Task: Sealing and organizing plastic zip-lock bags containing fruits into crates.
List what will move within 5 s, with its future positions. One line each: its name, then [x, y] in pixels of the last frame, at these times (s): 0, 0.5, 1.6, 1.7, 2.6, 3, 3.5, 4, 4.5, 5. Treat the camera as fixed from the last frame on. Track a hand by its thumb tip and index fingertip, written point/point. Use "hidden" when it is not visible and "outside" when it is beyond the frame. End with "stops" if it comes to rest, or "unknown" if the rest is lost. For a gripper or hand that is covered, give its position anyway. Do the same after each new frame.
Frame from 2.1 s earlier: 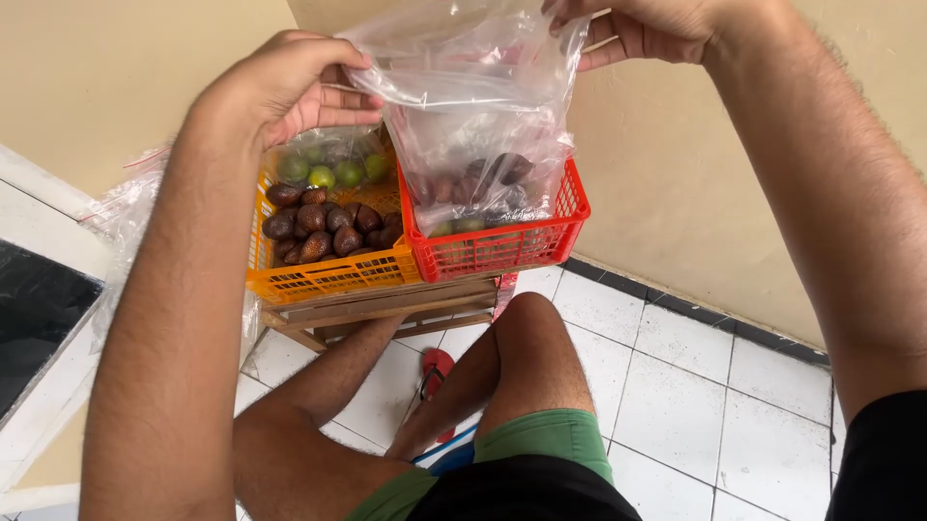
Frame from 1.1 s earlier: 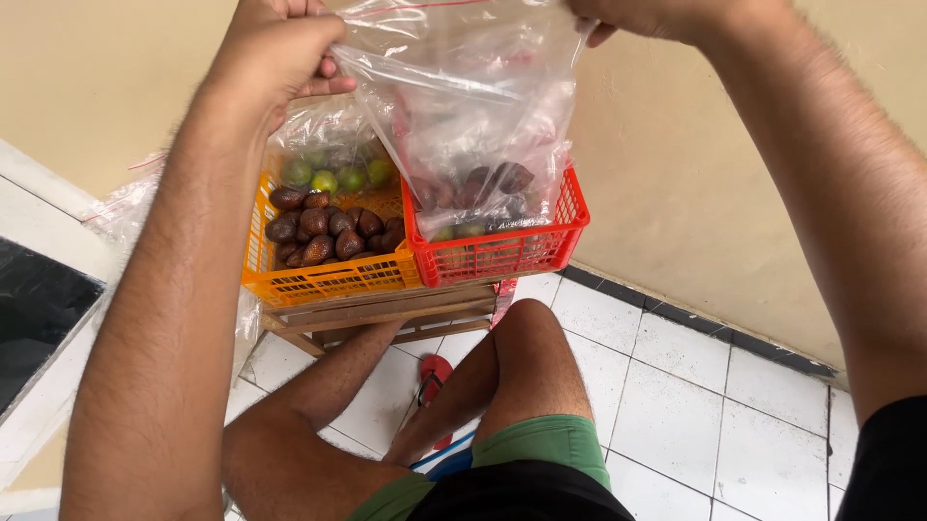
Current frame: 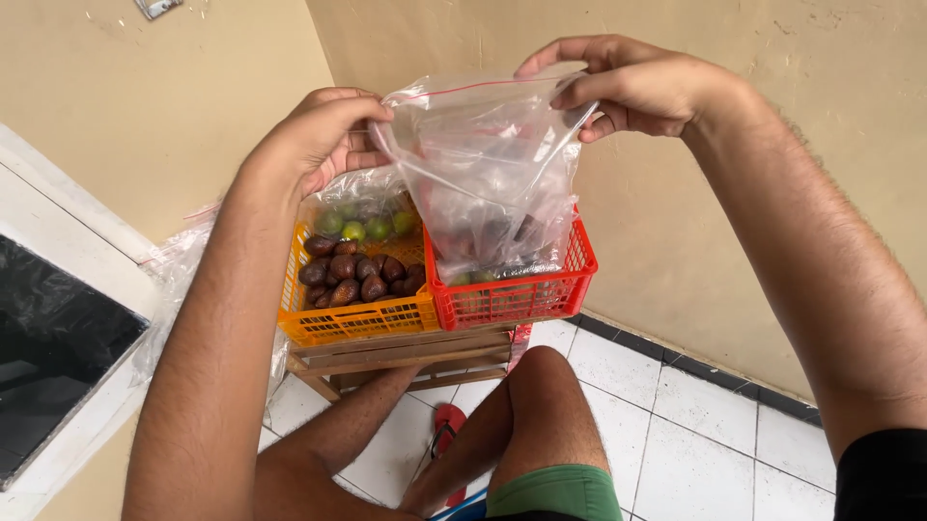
clear zip-lock bag of brown salak fruit: [485, 166] [481, 158] [323, 224] [313, 224] [295, 232] [312, 226] [314, 227] [329, 248] [317, 225] [319, 225]
left hand: [392, 123]/[388, 118] [348, 112]/[350, 101] [180, 199]/[192, 184] [170, 207]/[180, 196] [176, 251]/[202, 252] [170, 243]/[172, 236] [178, 225]/[181, 217] [314, 255]/[298, 248] [227, 222]/[203, 217] [196, 217]/[187, 212]
right hand: [561, 107]/[523, 83] [611, 60]/[572, 57] [391, 170]/[373, 153] [402, 159]/[379, 143] [412, 148]/[391, 166] [425, 169]/[422, 150] [380, 222]/[407, 144] [301, 242]/[328, 248] [383, 181]/[386, 167] [424, 146]/[421, 148]

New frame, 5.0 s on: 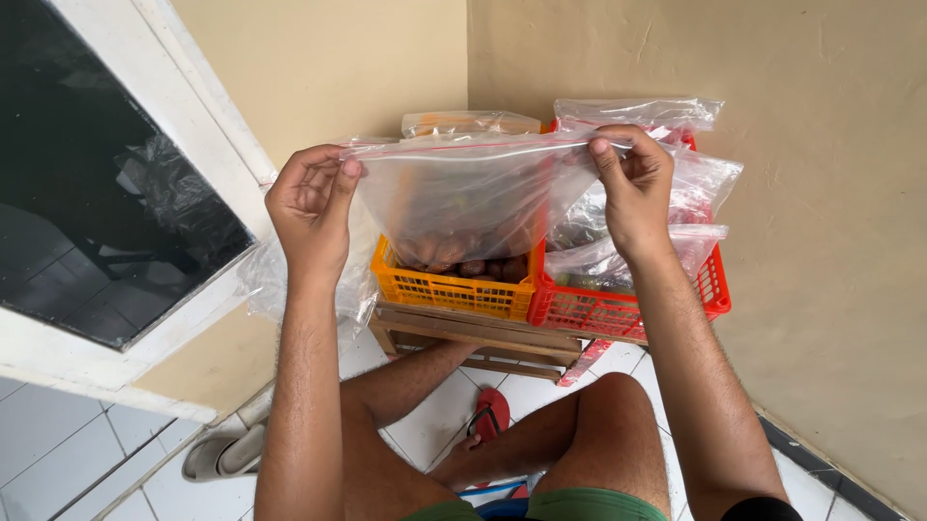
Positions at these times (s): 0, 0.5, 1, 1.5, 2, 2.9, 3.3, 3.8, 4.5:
clear zip-lock bag of brown salak fruit: [463, 195] [445, 218] [430, 232] [430, 238] [431, 237] [441, 237] [460, 235] [461, 224] [469, 222]
left hand: [355, 161]/[346, 153] [383, 183]/[364, 168] [392, 198]/[388, 186] [388, 197]/[389, 195] [374, 199]/[380, 201] [374, 201]/[376, 202] [365, 198]/[365, 197] [336, 196]/[337, 192] [475, 252]/[475, 255]
right hand: [594, 136]/[589, 136] [473, 202]/[486, 178] [404, 214]/[381, 161] [399, 195]/[401, 188] [419, 188]/[422, 180] [448, 201]/[450, 190] [523, 193]/[530, 181] [572, 196]/[605, 134] [462, 210]/[503, 196]

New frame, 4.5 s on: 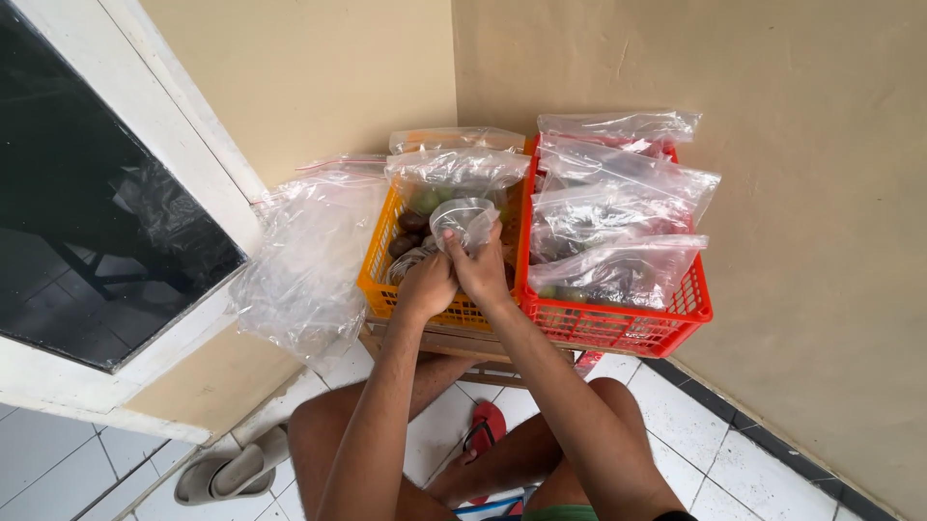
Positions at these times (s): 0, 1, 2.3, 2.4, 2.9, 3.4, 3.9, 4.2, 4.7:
clear zip-lock bag of brown salak fruit: [452, 234] [435, 227] [441, 218] [436, 218] [434, 220] [432, 224] [437, 219] [439, 222] [438, 234]
left hand: [458, 264]/[459, 267] [379, 197]/[381, 196] [345, 209]/[357, 209] [344, 211]/[356, 210] [341, 218]/[348, 217] [344, 223]/[348, 224] [353, 220]/[358, 218] [350, 225]/[356, 223] [319, 232]/[321, 232]
right hand: [443, 223]/[485, 207] [499, 182]/[499, 159] [554, 150]/[557, 147] [561, 148]/[566, 143] [537, 171]/[542, 142] [536, 171]/[531, 166] [525, 167]/[525, 156] [531, 164]/[531, 158] [540, 188]/[545, 176]

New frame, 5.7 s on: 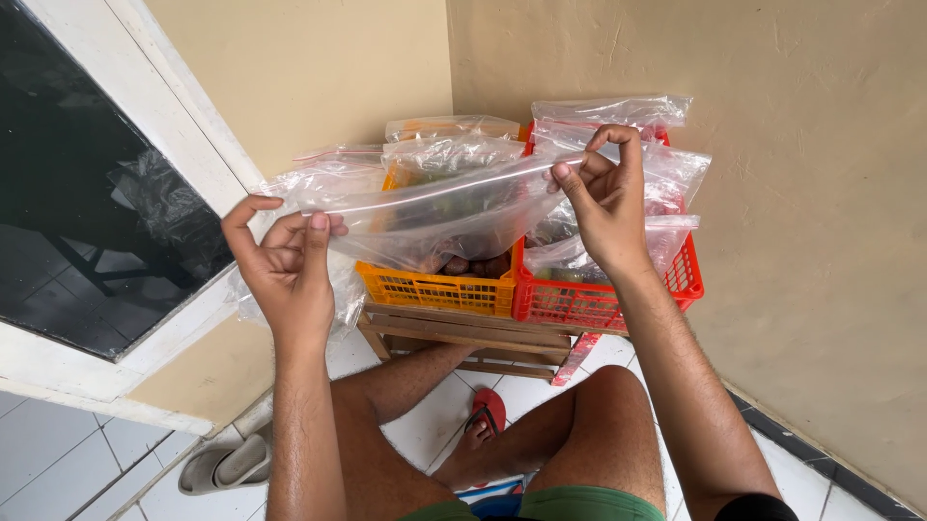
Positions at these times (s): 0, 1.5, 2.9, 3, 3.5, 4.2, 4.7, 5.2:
clear zip-lock bag of brown salak fruit: [442, 217] [436, 213] [444, 221] [446, 223] [446, 231] [434, 238] [435, 201] [591, 245]
left hand: [319, 215]/[292, 204] [332, 202]/[338, 193] [360, 219]/[362, 215] [362, 220]/[371, 218] [376, 230]/[382, 232] [376, 228]/[386, 222] [374, 187]/[389, 186] [447, 242]/[440, 231]
right hand: [561, 166]/[586, 148] [526, 160]/[522, 150] [513, 176]/[508, 166] [510, 177]/[501, 177] [497, 194]/[493, 194] [449, 268]/[397, 221] [464, 218]/[417, 189] [599, 283]/[579, 225]

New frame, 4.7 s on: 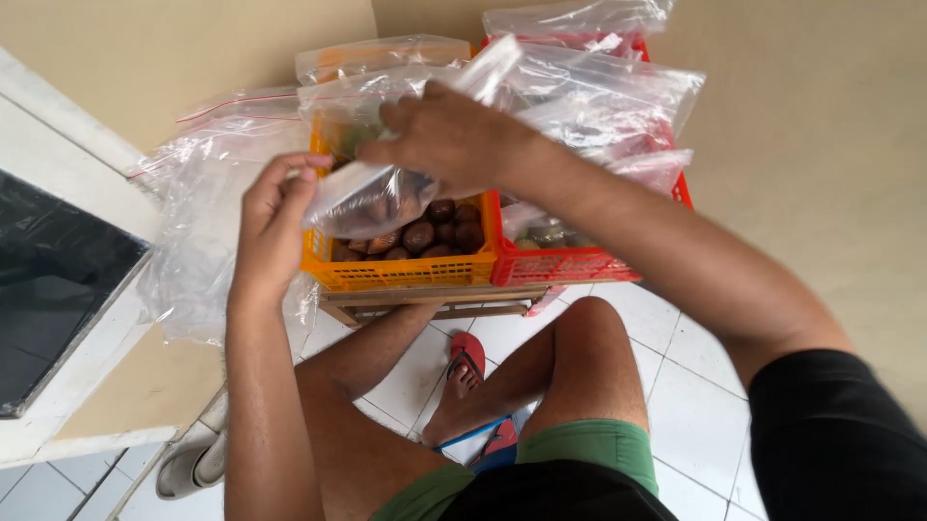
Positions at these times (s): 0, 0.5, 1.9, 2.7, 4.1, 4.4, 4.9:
clear zip-lock bag of brown salak fruit: [394, 177] [586, 202] [573, 210] [568, 209] stops
left hand: [309, 174]/[329, 166] [413, 218]/[401, 203] [428, 233]/[411, 230] [423, 232]/[410, 231] [410, 227]/[400, 227] [406, 218]/[396, 220] [329, 177]/[333, 165]
right hand: [434, 191]/[367, 162] [601, 247]/[569, 178] [588, 247]/[558, 211] [586, 251]/[573, 220] [573, 252]/[555, 197] [589, 242]/[555, 198] [572, 243]/[552, 201]

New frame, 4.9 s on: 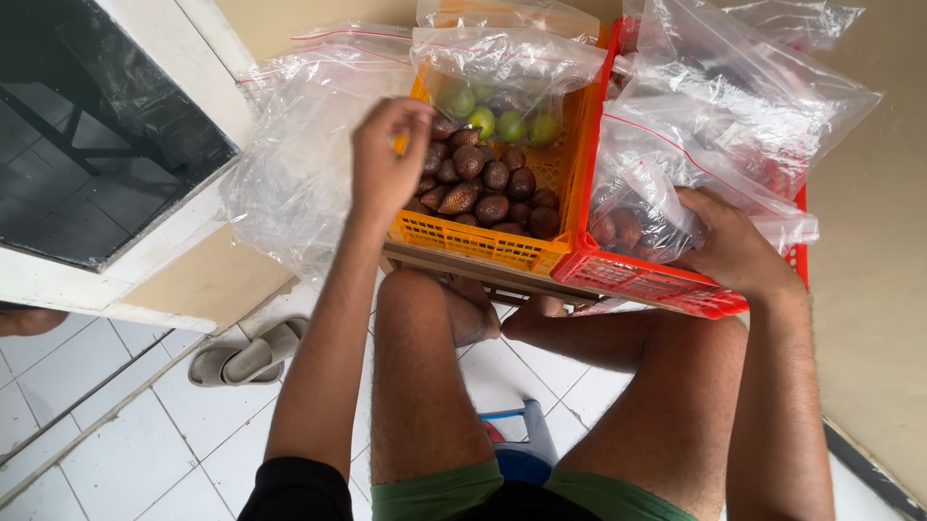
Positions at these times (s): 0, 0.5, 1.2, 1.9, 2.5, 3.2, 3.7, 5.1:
clear zip-lock bag of brown salak fruit: [659, 217] [652, 210] [667, 215] [670, 220] [667, 235] [679, 235] [720, 270] [720, 270]
empty clear zip-lock bag: hidden [327, 134] [464, 30] [464, 111] [457, 114] [473, 114] [467, 111] [458, 99]
left hand: [425, 122]/[432, 111] [327, 137]/[342, 131] outside/[379, 1] [488, 207]/[491, 185] [470, 170]/[466, 187] stops
right hand: [656, 256]/[647, 206] [660, 259]/[645, 202] [660, 260]/[650, 204] [672, 260]/[663, 196] [661, 266]/[663, 208] [664, 267]/[671, 200] [661, 245]/[665, 165] [582, 255]/[594, 222]

